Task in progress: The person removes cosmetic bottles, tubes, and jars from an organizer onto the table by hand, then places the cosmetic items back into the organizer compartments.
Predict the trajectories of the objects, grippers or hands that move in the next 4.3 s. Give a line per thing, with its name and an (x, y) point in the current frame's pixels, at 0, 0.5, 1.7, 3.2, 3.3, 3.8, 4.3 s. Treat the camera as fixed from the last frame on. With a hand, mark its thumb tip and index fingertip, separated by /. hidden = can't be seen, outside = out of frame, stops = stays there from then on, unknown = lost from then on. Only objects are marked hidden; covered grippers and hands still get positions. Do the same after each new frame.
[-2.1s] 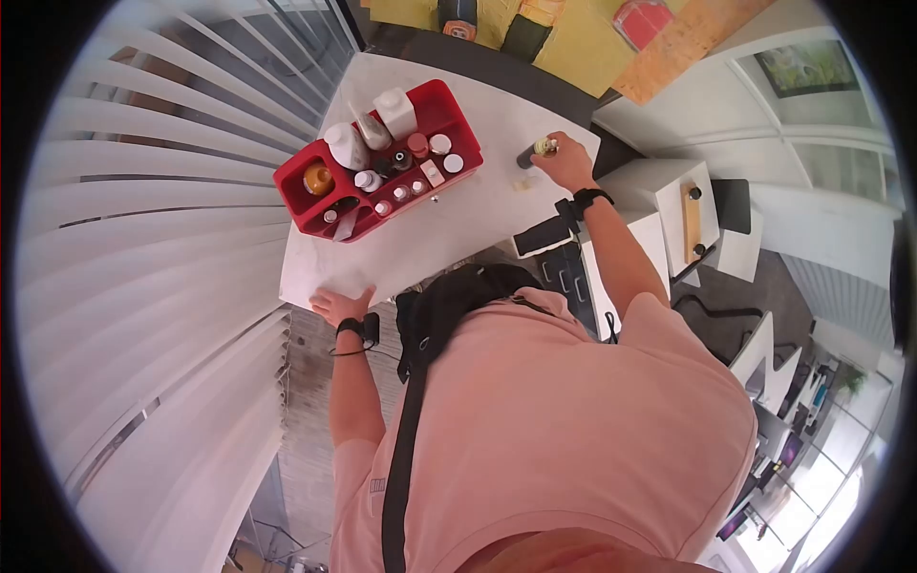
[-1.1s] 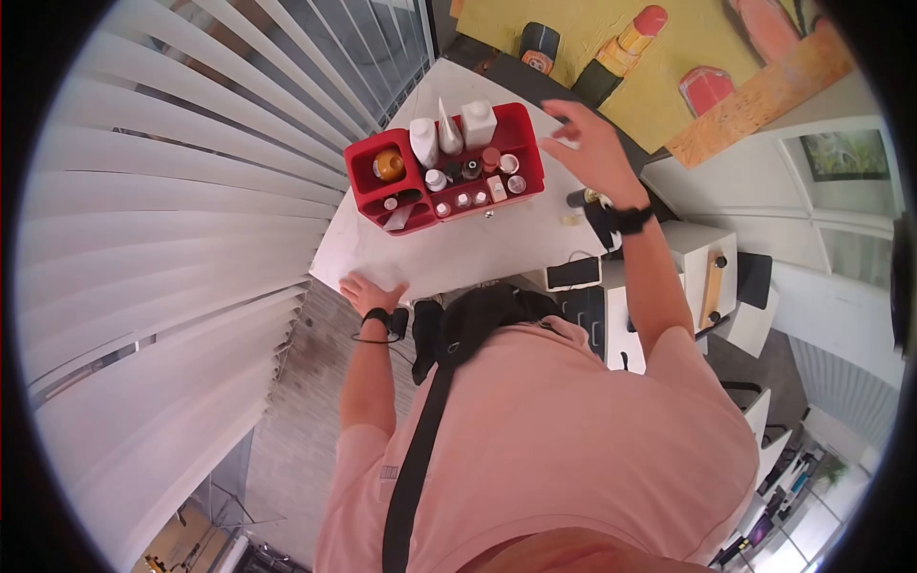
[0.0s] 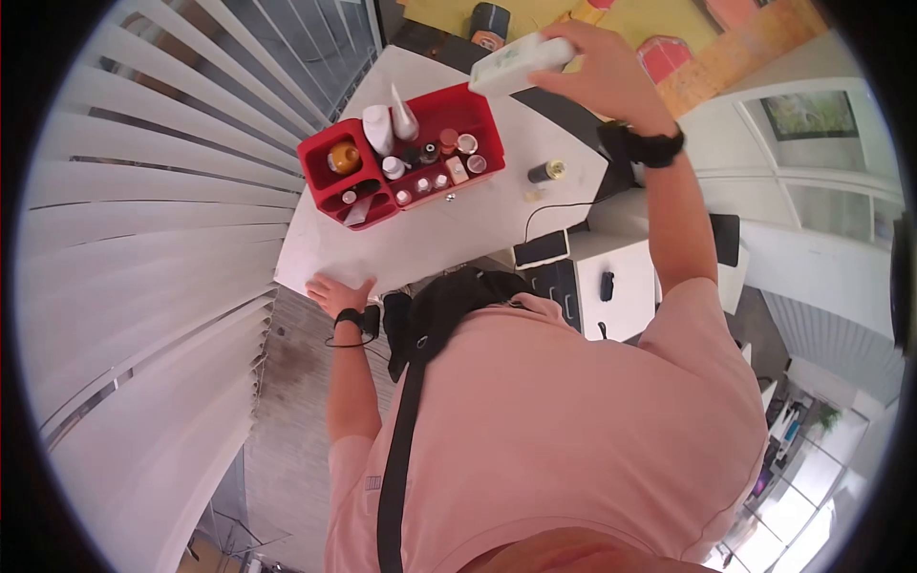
white rectangular bottle: (519, 63) (551, 124) (539, 150) stops
large white tube: (403, 116) (403, 116) (403, 116) (571, 138) (569, 151) (531, 173) (527, 173)
right hand: (540, 76)/(545, 39) (556, 128)/(570, 117) (542, 134)/(562, 122) (602, 142)/(616, 155) (598, 153)/(610, 166) (547, 172)/(552, 178) (539, 178)/(544, 180)

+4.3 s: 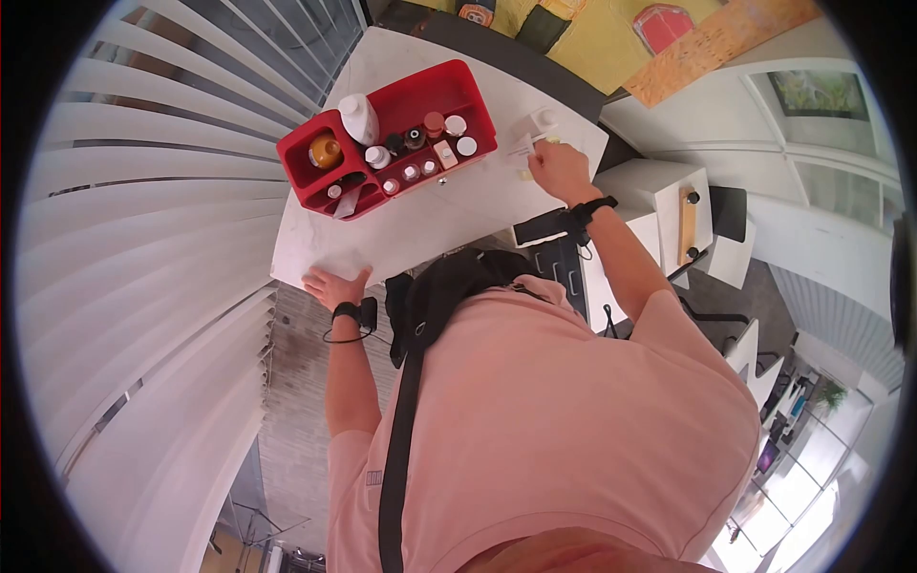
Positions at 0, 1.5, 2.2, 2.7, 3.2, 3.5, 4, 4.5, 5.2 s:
white oval bottle: (358, 117) (360, 116) (359, 116) (445, 14) (538, 82) (528, 102) (518, 119) (514, 124) (515, 128)
right hand: (534, 157)/(540, 159) (363, 130)/(360, 90) (349, 120)/(351, 102) outside (555, 77)/(551, 62) (545, 98)/(538, 83) (530, 116)/(521, 102) (531, 125)/(522, 111) (536, 132)/(528, 117)

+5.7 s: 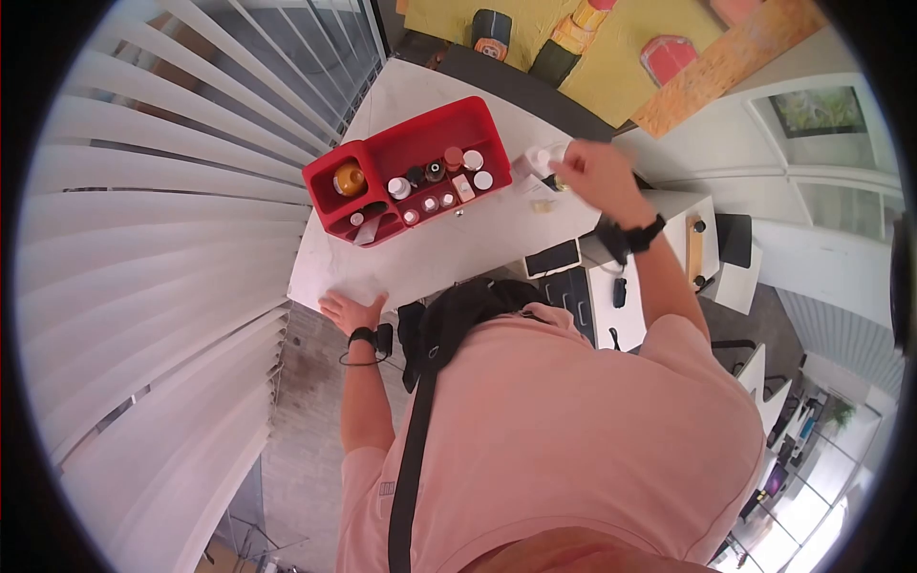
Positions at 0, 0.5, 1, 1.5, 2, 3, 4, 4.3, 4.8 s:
right hand: (553, 170)/(569, 172) (482, 270)/(496, 264) (442, 280)/(451, 274) (437, 285)/(444, 277) (460, 276)/(465, 268) (430, 305)/(436, 296) (447, 283)/(456, 275) (450, 261)/(459, 254) (410, 279)/(417, 270)

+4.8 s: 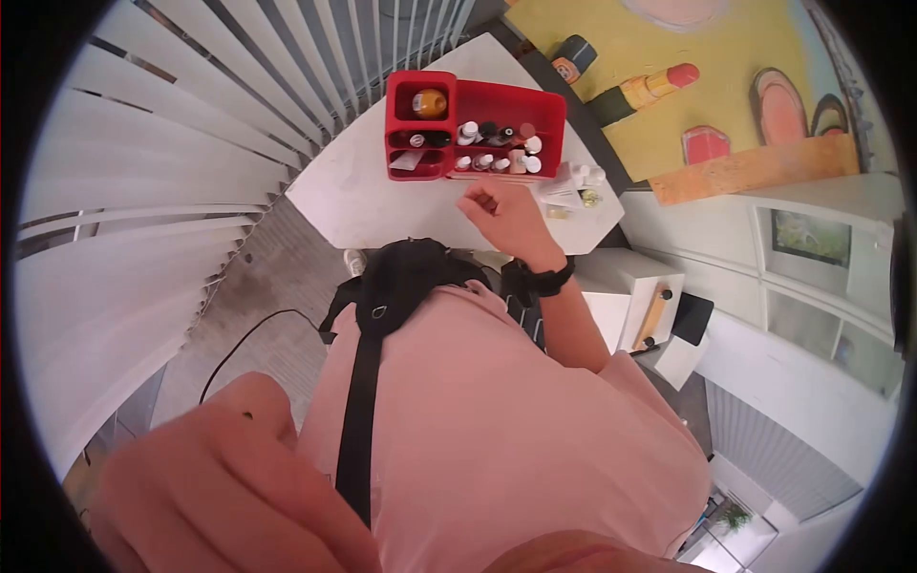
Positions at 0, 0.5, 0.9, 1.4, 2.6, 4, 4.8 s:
round amber jar: (428, 103) (428, 103) (428, 103) (425, 102) (414, 100) (429, 219) (388, 206)
right hand: (465, 206)/(470, 203) (467, 179)/(472, 172) (429, 114)/(443, 94) (424, 112)/(437, 101) (406, 113)/(429, 103) (426, 235)/(434, 208) (389, 218)/(392, 196)

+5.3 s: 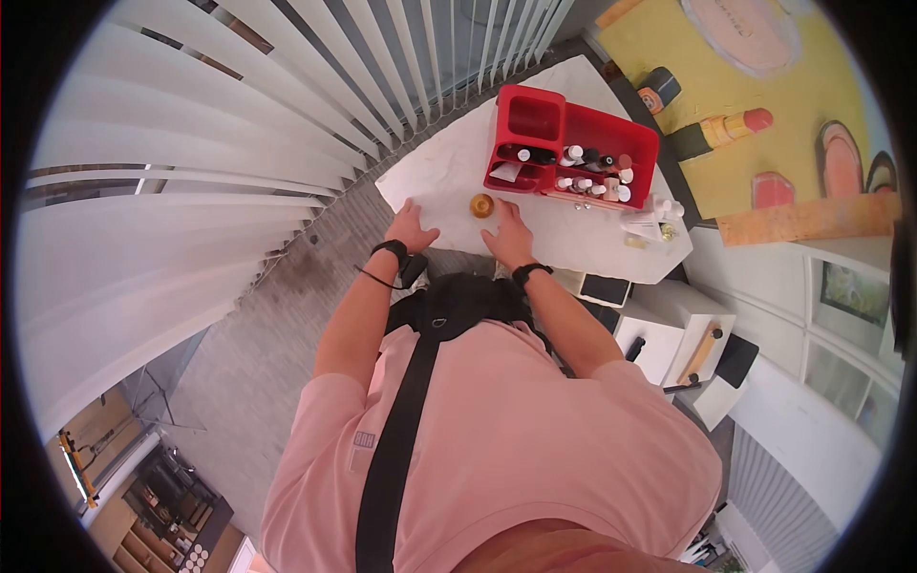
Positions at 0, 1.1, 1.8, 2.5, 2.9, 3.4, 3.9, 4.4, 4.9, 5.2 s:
small shiny silver bottle: (523, 155) (525, 156) (527, 156) (507, 237) (474, 231) (466, 217) stops
right hand: (485, 231)/(498, 201) (510, 155)/(523, 147) (529, 162)/(539, 156) (516, 243)/(522, 231) (471, 239)/(475, 233) (460, 224)/(466, 219) (469, 229)/(474, 211) (523, 171)/(542, 166) (523, 160)/(541, 156) (521, 156)/(535, 150)

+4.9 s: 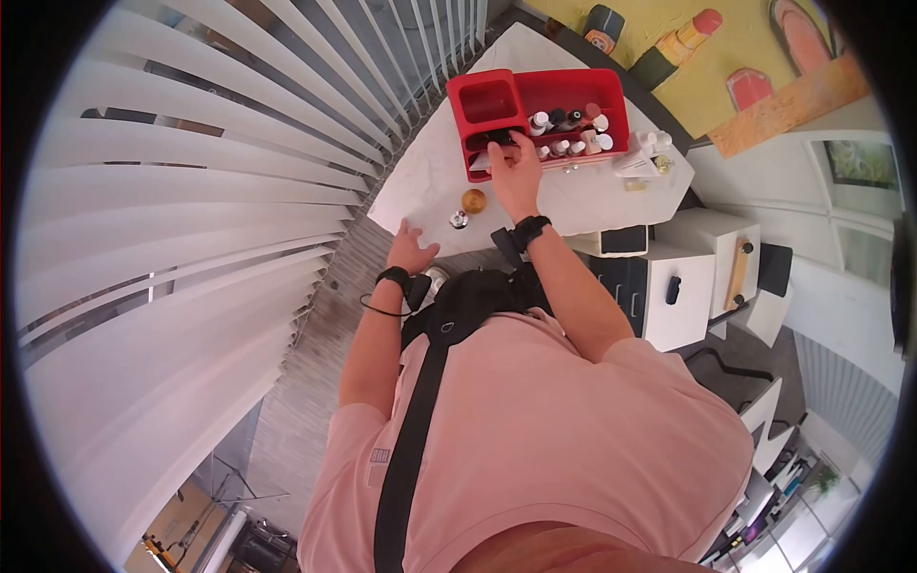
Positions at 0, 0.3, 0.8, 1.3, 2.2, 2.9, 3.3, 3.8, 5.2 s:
bottle with black cap: (502, 138) (500, 137) (496, 138) (496, 139) (479, 192) (449, 198) stops
right hand: (493, 145)/(509, 134) (490, 142)/(502, 131) (486, 145)/(499, 131) (485, 144)/(496, 131) (482, 202)/(485, 181) (444, 209)/(447, 201) (446, 207)/(447, 200) (445, 209)/(445, 199) (497, 162)/(497, 167)

